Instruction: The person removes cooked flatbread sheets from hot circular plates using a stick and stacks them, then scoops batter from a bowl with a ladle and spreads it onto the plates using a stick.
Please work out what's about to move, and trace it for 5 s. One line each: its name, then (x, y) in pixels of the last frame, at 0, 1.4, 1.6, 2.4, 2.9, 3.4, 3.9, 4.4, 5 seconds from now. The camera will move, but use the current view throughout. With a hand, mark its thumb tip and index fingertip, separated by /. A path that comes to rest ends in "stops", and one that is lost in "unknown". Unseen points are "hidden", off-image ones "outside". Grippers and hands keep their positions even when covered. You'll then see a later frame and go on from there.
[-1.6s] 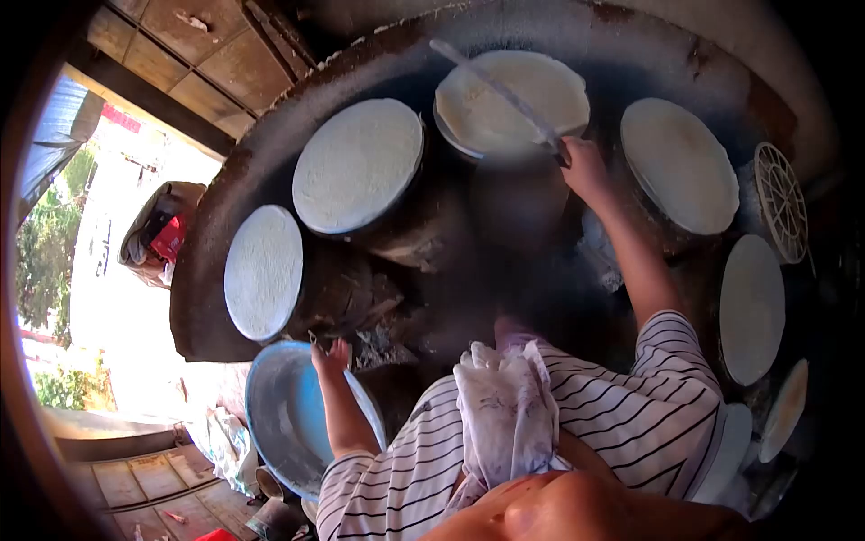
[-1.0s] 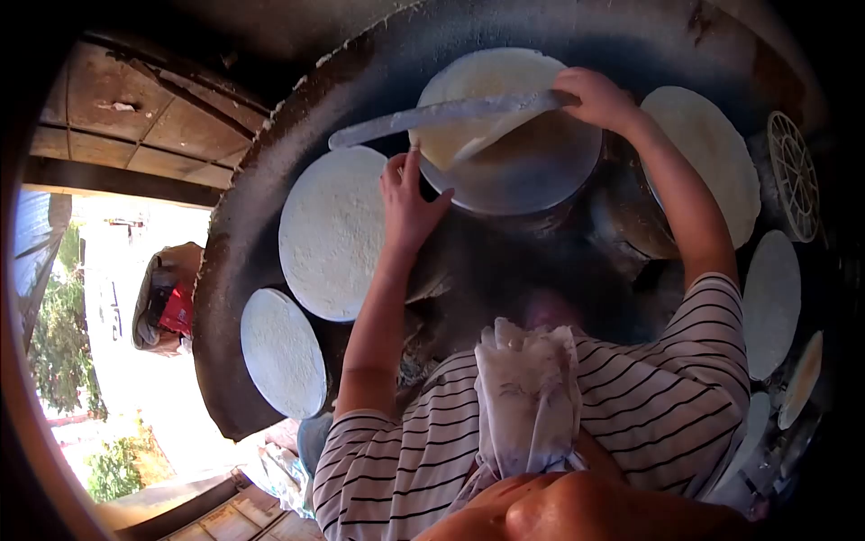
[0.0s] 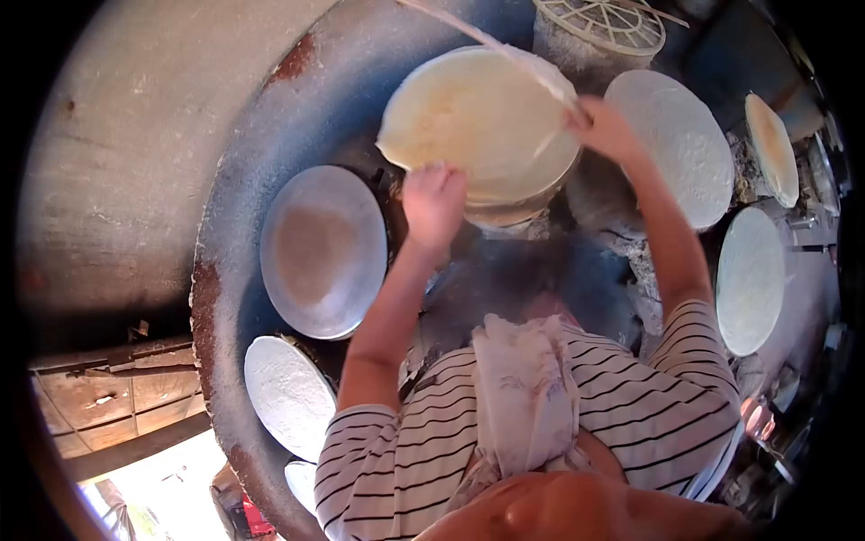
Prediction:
long flat wooden stick: (500, 49) outside (677, 16) (827, 193) (814, 184) outside (360, 486) (410, 503) (453, 513)
metal ladle: hidden hidden hidden hidden hidden outside (438, 507) (469, 536) (456, 518)
round cooked flatbread sheet: (478, 127) outside outside (789, 135) (770, 149) stops
left hand: (461, 186)/(462, 180) outside outside unknown
right hand: (567, 122)/(580, 120) (600, 28)/(603, 24) (659, 46)/(665, 45) (808, 183)/(809, 188) (798, 205)/(795, 204) (531, 516)/(530, 516) (408, 477)/(422, 469) (430, 520)/(425, 519) (468, 510)/(460, 505)

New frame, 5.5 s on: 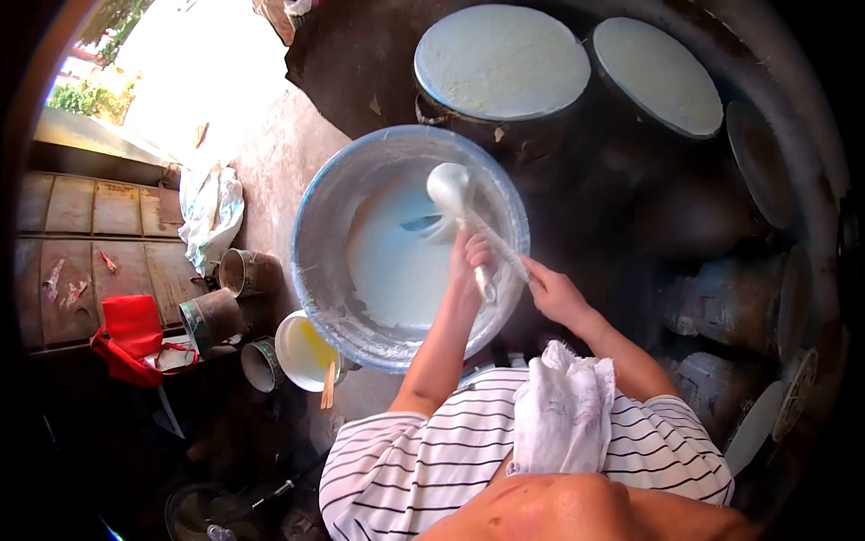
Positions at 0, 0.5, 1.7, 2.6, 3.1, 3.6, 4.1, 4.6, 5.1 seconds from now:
long flat wooden stick: (497, 243) (534, 145) (790, 257) (803, 215) (793, 193) (797, 195) (792, 160) (788, 169) (772, 142)
metal ladle: (464, 227) (240, 186) (821, 228) (790, 153) (777, 130) (756, 118) (791, 131) (751, 174) (755, 195)
left hand: (465, 226)/(462, 249) (162, 234)/(222, 335) (811, 210)/(813, 216) (778, 152)/(782, 145) (765, 135)/(767, 127) (749, 128)/(751, 117) (797, 161)/(794, 138) (765, 199)/(768, 177) (770, 223)/(773, 201)
right hand: (533, 280)/(524, 260) (624, 262)/(585, 193) (778, 273)/(782, 266) (789, 240)/(796, 230) (783, 219)/(786, 209) (790, 226)/(792, 214) (797, 197)/(795, 187) (796, 206)/(794, 194) (784, 183)/(781, 169)

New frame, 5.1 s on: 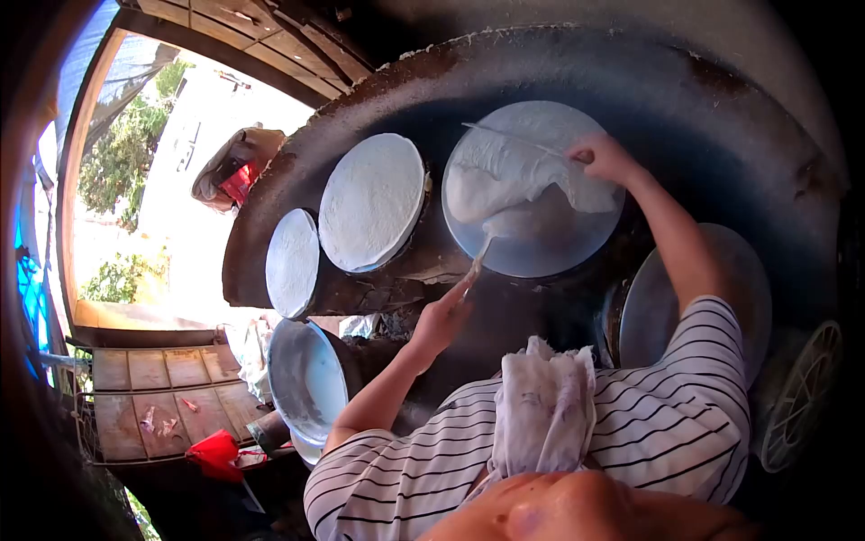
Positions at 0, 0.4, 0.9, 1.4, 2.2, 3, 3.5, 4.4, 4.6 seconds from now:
long flat wooden stick: (524, 142) (528, 201) (558, 275) (468, 289) (556, 251) (623, 225) (550, 260) (666, 440) (694, 442)
metal ladle: (476, 268) (449, 274) (394, 263) (289, 286) (396, 253) (506, 208) (507, 249) (598, 455) (693, 446)
left hand: (460, 315)/(461, 283) (455, 308)/(451, 278) (397, 317)/(392, 281) (301, 319)/(292, 285) (396, 305)/(392, 262) (507, 198)/(512, 209) (520, 249)/(514, 263) (622, 447)/(586, 454) (708, 438)/(687, 441)
right hand: (590, 171)/(572, 157) (611, 215)/(586, 201) (581, 334)/(577, 315) (457, 305)/(471, 295) (542, 307)/(549, 291) (622, 282)/(626, 267) (550, 307)/(557, 294) (609, 470)/(635, 461) (650, 455)/(670, 449)

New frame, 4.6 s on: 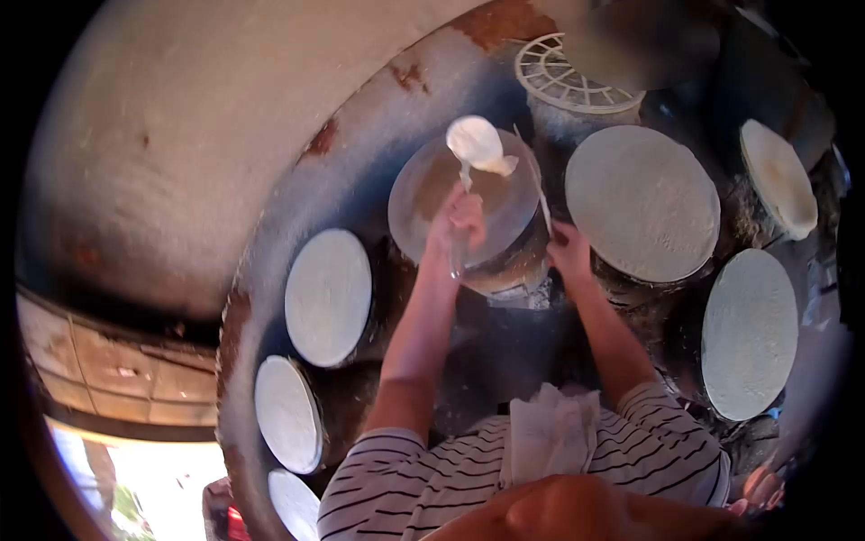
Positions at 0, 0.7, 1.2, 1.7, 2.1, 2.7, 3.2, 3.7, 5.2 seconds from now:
long flat wooden stick: (539, 193) (525, 164) (466, 164) (455, 169) (453, 161) (446, 196) (470, 191) (515, 229) (527, 204)
metal ladle: (465, 187) (444, 168) (399, 190) (383, 232) (404, 237) (451, 273) (439, 271) (358, 278) (431, 225)
left hand: (456, 174)/(452, 194) (454, 174)/(448, 157) (406, 213)/(399, 197) (396, 250)/(379, 230) (419, 247)/(400, 241) (476, 302)/(454, 285) (464, 295)/(441, 284) (392, 302)/(361, 278) (446, 267)/(426, 232)
right hand: (550, 241)/(551, 220) (539, 225)/(536, 207) (499, 207)/(489, 193) (504, 196)/(492, 193) (501, 168)/(488, 167) (506, 180)/(490, 182) (531, 173)/(511, 172) (554, 262)/(544, 249) (566, 242)/(560, 231)

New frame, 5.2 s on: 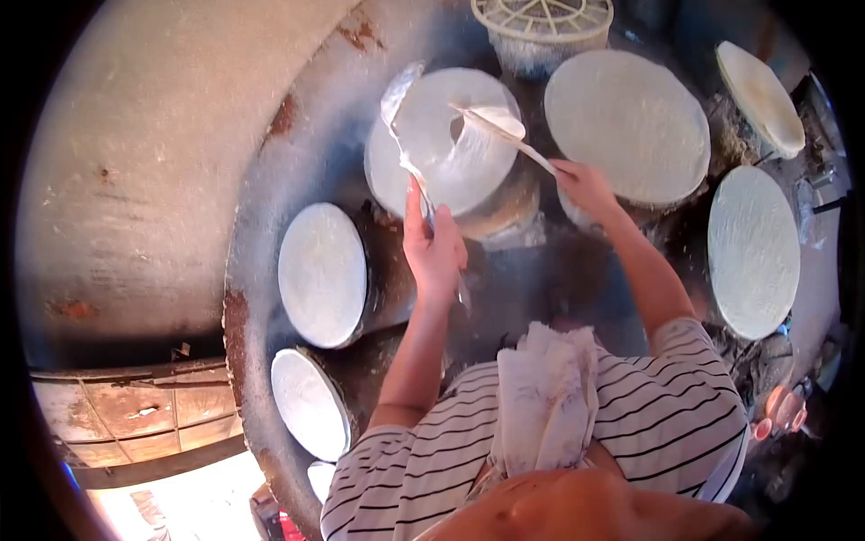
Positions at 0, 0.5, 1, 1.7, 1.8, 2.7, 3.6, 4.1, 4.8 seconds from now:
long flat wooden stick: (511, 139) (489, 123) (489, 127) (505, 145) (462, 196) (355, 467) (495, 313) (700, 136) (724, 172)
metal ladle: (416, 176) (469, 117) (417, 139) (410, 215) (378, 252) (448, 509) outside hidden hidden
left hand: (442, 217)/(412, 185) (471, 124)/(466, 104) (410, 130)/(405, 148) (397, 219)/(408, 242) (367, 257)/(381, 282) (435, 512)/(437, 502) outside/(628, 535) (612, 195)/(625, 172) (620, 181)/(621, 175)
right hand: (559, 172)/(551, 162) (522, 146)/(511, 132) (533, 143)/(525, 136) (533, 177)/(524, 163) (523, 214)/(514, 200) (393, 455)/(380, 450) (555, 375)/(554, 352) (714, 228)/(719, 210) (718, 248)/(725, 238)

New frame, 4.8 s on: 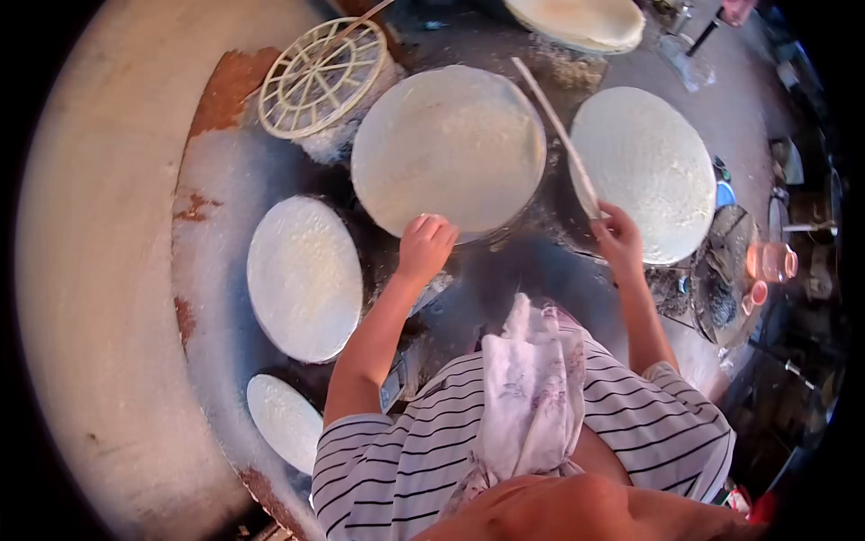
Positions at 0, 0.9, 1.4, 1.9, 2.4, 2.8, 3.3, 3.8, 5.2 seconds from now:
long flat wooden stick: (562, 139) outside outside (610, 175) (453, 448) outside (542, 536) (537, 528) outside
metal ladle: hidden hidden hidden hidden (507, 510) (574, 492) (576, 502) (551, 505) outside
round cooked flatbread sheet: (449, 153) outside (574, 6) (564, 4) stops
left hand: (454, 232)/(451, 228) outside outside (473, 358)/(448, 353) (499, 539)/(508, 538) (567, 504)/(573, 504) (581, 525)/(577, 523) (558, 529)/(553, 529) outside
right hand: (594, 223)/(598, 204) (540, 20)/(554, 23) (630, 18)/(639, 24) (632, 36)/(635, 41) (481, 446)/(491, 437) (509, 539)/(510, 540) (542, 534)/(538, 530) (550, 520)/(541, 519) outside

